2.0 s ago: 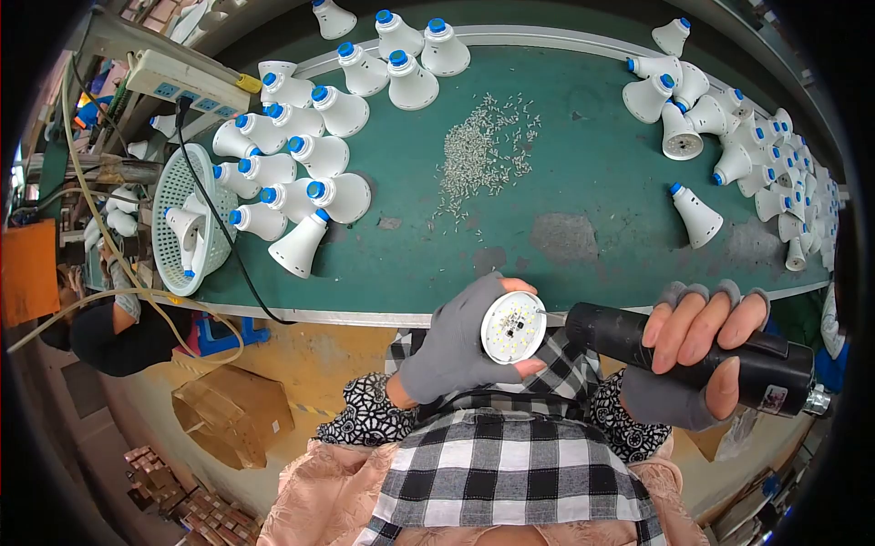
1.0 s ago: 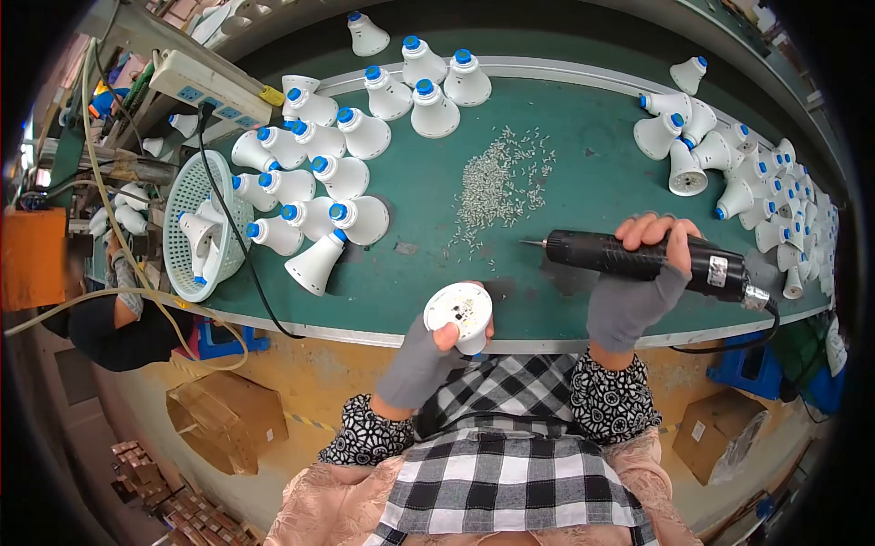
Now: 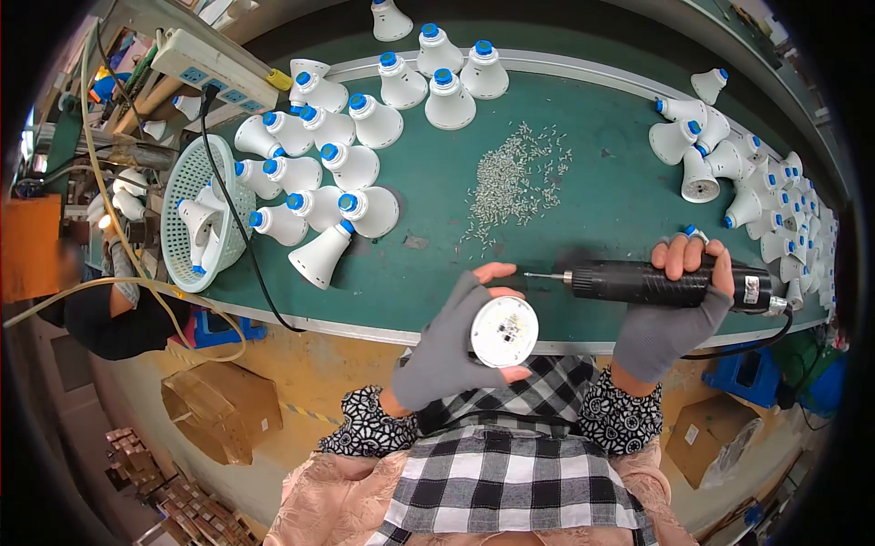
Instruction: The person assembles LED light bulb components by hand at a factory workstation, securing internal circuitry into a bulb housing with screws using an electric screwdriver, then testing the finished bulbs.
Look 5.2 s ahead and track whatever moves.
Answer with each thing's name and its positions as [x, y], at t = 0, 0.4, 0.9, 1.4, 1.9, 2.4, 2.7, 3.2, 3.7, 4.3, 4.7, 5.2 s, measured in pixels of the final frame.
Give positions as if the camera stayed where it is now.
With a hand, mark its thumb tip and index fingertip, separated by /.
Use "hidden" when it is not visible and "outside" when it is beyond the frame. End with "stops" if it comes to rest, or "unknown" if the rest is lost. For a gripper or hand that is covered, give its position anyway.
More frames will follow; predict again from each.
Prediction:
black electric screwdriver: [670, 284] [684, 308] [697, 323] [701, 352] [696, 364] [697, 376] [700, 373] [645, 324] [647, 337] [646, 295] [655, 308] [670, 323]
white LED bulb housing with blue cap: [503, 332] [530, 350] [529, 365] [523, 346] [527, 349] [528, 357] [530, 355] [534, 309] [607, 292] [612, 249] [618, 266] [639, 289]
left hand: [529, 376]/[521, 302] [550, 385]/[549, 311] [540, 407]/[553, 333] [546, 389]/[539, 315] [550, 383]/[541, 317] [546, 390]/[544, 326] [547, 393]/[544, 326] [525, 311]/[534, 262] [601, 327]/[594, 232] [613, 279]/[611, 181] [616, 293]/[614, 208] [637, 316]/[637, 236]
right hand: [726, 259]/[713, 247] [747, 287]/[734, 274] [757, 319]/[746, 287] [769, 351]/[761, 319] [761, 368]/[757, 331] [739, 400]/[741, 353] [726, 389]/[732, 346] [641, 305]/[629, 275] [654, 306]/[637, 274] [664, 255]/[645, 234] [666, 265]/[650, 252] [681, 287]/[666, 273]

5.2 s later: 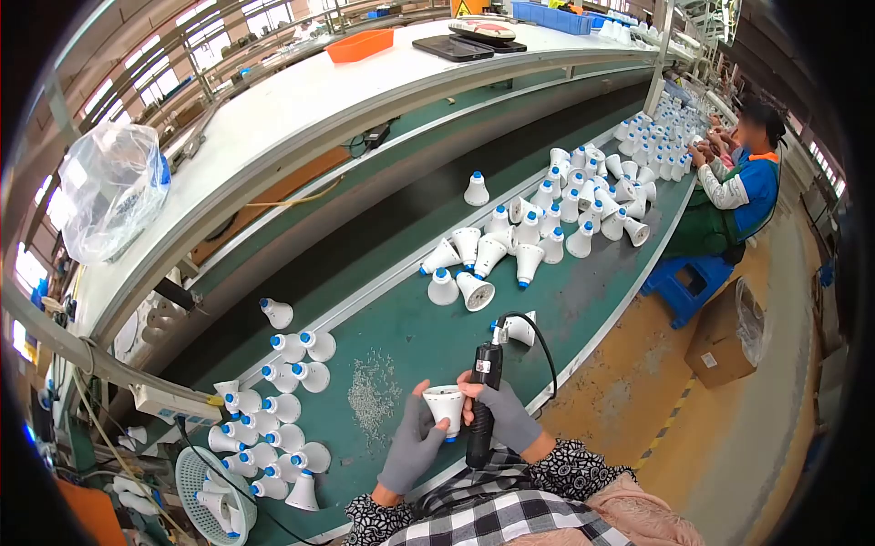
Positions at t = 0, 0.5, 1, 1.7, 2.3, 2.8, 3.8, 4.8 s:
black electric screwdriver: [483, 404] [504, 394] [504, 390] [501, 391] [513, 386] [505, 403] hidden hidden
white LED bulb housing with blue cap: [444, 408] [465, 397] [467, 394] [466, 397] [410, 387] [404, 397] outside hidden
left hand: [449, 422]/[427, 383] [467, 415]/[453, 388] [467, 413]/[455, 387] [474, 408]/[447, 376] [436, 401]/[394, 364] [431, 410]/[381, 369] outside unknown
right hand: [466, 386]/[460, 384] [490, 380]/[480, 377] [490, 376]/[481, 372] [486, 375]/[480, 372] [503, 372]/[492, 363] [497, 391]/[485, 384] [478, 397]/[467, 402] unknown

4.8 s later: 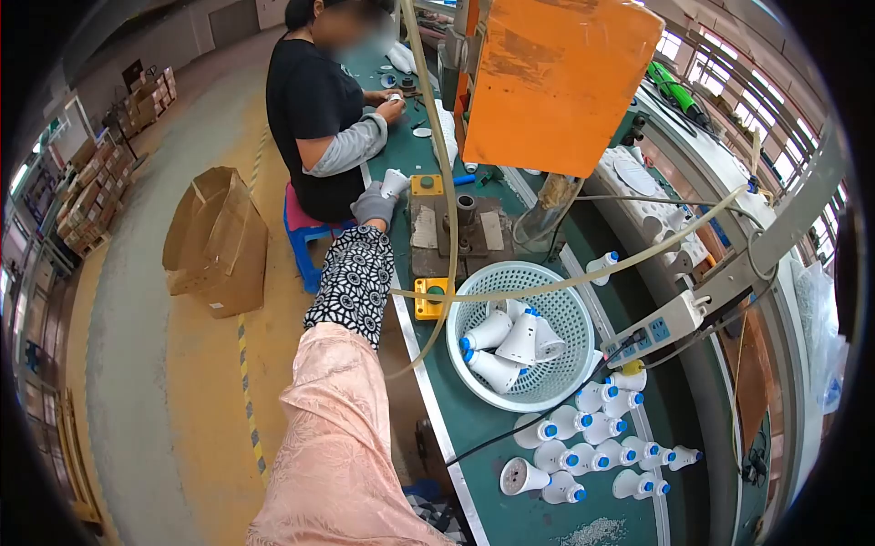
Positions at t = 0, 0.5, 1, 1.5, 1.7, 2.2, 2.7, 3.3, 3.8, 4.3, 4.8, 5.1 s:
white LED bulb housing with blue cap: [682, 457] [682, 457] [682, 457] [682, 457] [682, 457] [682, 457] [693, 487] outside outside outside outside outside

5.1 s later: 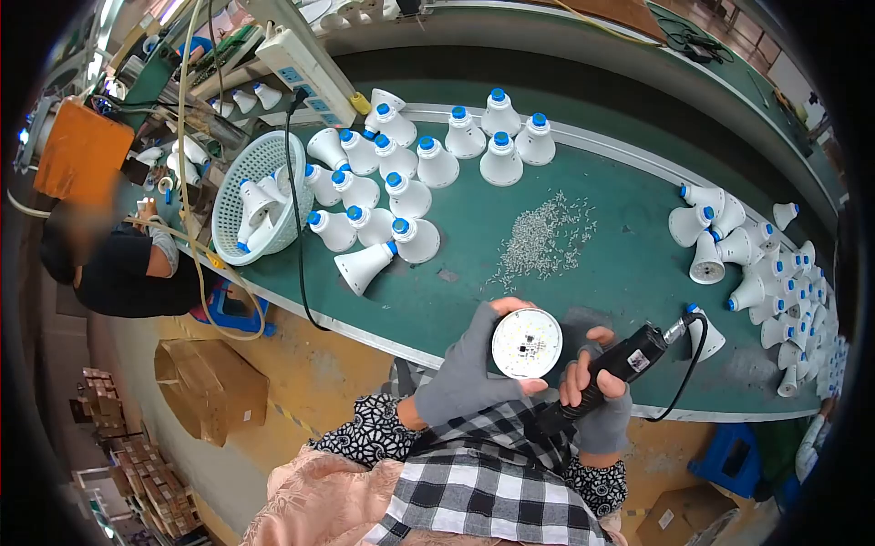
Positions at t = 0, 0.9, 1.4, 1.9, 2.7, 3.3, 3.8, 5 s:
black electric screwdriver: [602, 381] [654, 364] [690, 238] [674, 219] [680, 333] [676, 339] [678, 341] [694, 355]
white LED bulb housing with blue cap: [526, 344] [502, 335] [509, 328] [512, 320] [541, 365] [539, 364] [543, 369] [544, 374]
left hand: [542, 387]/[525, 307] [488, 324]/[526, 326] [499, 334]/[538, 316] [508, 332]/[539, 311] [549, 416]/[569, 333] [550, 406]/[561, 328] [552, 402]/[566, 329] [552, 410]/[571, 340]
right hand: [602, 374]/[592, 329] [676, 353]/[673, 321] [717, 216]/[711, 215] [698, 196]/[690, 197] [743, 313]/[726, 309] [741, 320]/[724, 311] [742, 322]/[726, 313] [756, 356]/[745, 328]

